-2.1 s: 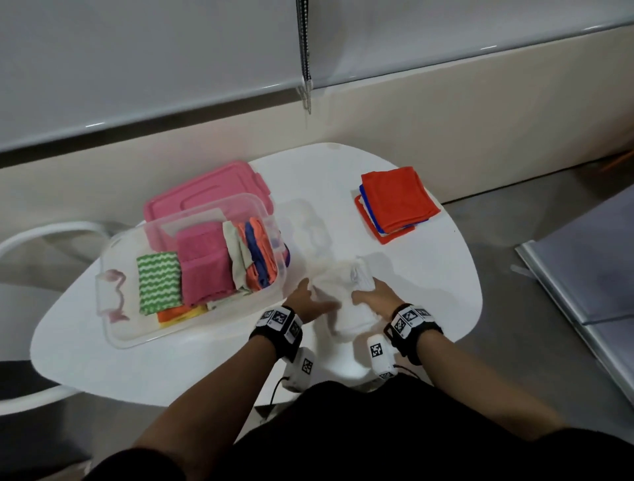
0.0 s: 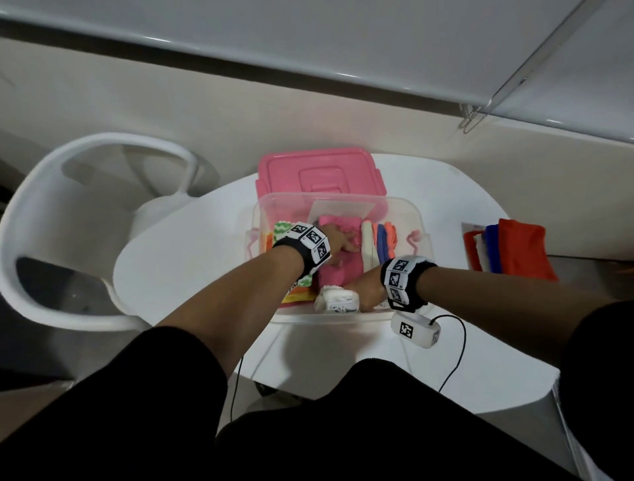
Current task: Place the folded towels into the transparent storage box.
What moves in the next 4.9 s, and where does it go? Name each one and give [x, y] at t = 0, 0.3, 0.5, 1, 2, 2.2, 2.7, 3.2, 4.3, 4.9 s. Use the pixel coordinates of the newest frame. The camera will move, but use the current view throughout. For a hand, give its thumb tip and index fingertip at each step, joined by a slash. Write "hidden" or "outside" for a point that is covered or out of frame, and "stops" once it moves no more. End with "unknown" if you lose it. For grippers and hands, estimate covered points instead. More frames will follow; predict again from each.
red-topped stack of folded towels: [521, 250] [521, 250] [521, 250] [521, 250] [521, 250] [521, 252] [492, 289] [531, 312] [373, 235] [323, 240]
towel stack with brown paisley top: [477, 251] [477, 251] [477, 251] [477, 251] [477, 251] hidden hidden hidden [369, 280] [373, 247]

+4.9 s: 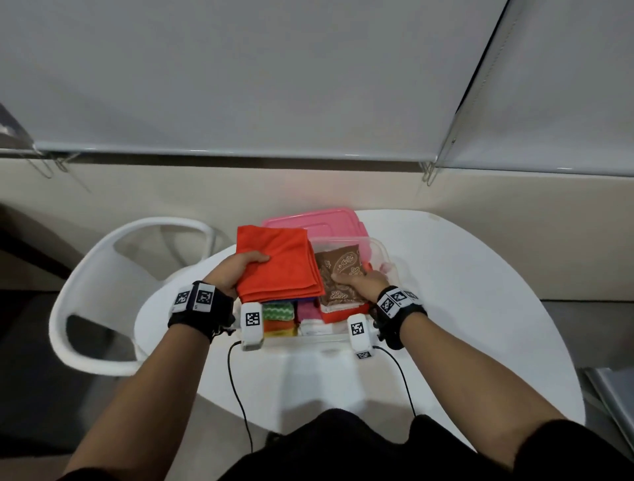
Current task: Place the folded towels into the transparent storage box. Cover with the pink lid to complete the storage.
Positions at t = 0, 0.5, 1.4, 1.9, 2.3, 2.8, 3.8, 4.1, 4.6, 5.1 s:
red-topped stack of folded towels: [277, 263] [296, 282] [352, 305] [352, 305] [352, 305] [352, 305] [352, 305] [352, 305] hidden hidden
towel stack with brown paisley top: [342, 279] [351, 276] [426, 302] [426, 302] [426, 302] [426, 302] [426, 302] [426, 302] hidden hidden
transparent storage box: [309, 294] [309, 294] [309, 294] [358, 302] [385, 309] [419, 379] stops
pink lid: [317, 228] [317, 228] [317, 228] [317, 228] [317, 228] [294, 266] [282, 254] [277, 184] [381, 296] [380, 307]
left hand: [271, 261]/[276, 258] [288, 279]/[265, 269] [290, 258]/[278, 243] [307, 263]/[293, 267] [305, 287]/[297, 274] [260, 292]/[229, 303] [260, 264]/[234, 270] [249, 230]/[229, 222] [334, 299]/[317, 296] [322, 308]/[305, 312]
right hand: [331, 276]/[353, 274] [360, 272]/[375, 244] [373, 258]/[385, 231] [439, 286]/[440, 300] [474, 299]/[483, 301] [437, 303]/[480, 312] [442, 301]/[496, 288] [491, 293]/[494, 292] [483, 308]/[485, 299] [481, 319]/[490, 302]

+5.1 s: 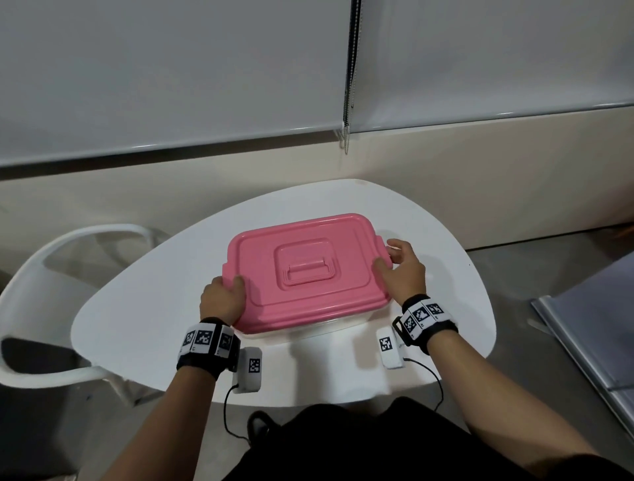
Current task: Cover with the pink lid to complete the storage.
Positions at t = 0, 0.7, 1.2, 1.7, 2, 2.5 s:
pink lid: [306, 271] [306, 263] [309, 253] [305, 258] stops
left hand: [236, 277]/[226, 286] [248, 274]/[241, 266] [241, 238]/[243, 248] [247, 243]/[236, 258] [245, 242]/[234, 256] [268, 251]/[240, 251]
right hand: [379, 260]/[387, 244] [394, 264]/[386, 259] [392, 245]/[380, 276] [391, 242]/[391, 264] [393, 241]/[395, 267] [371, 239]/[387, 264]

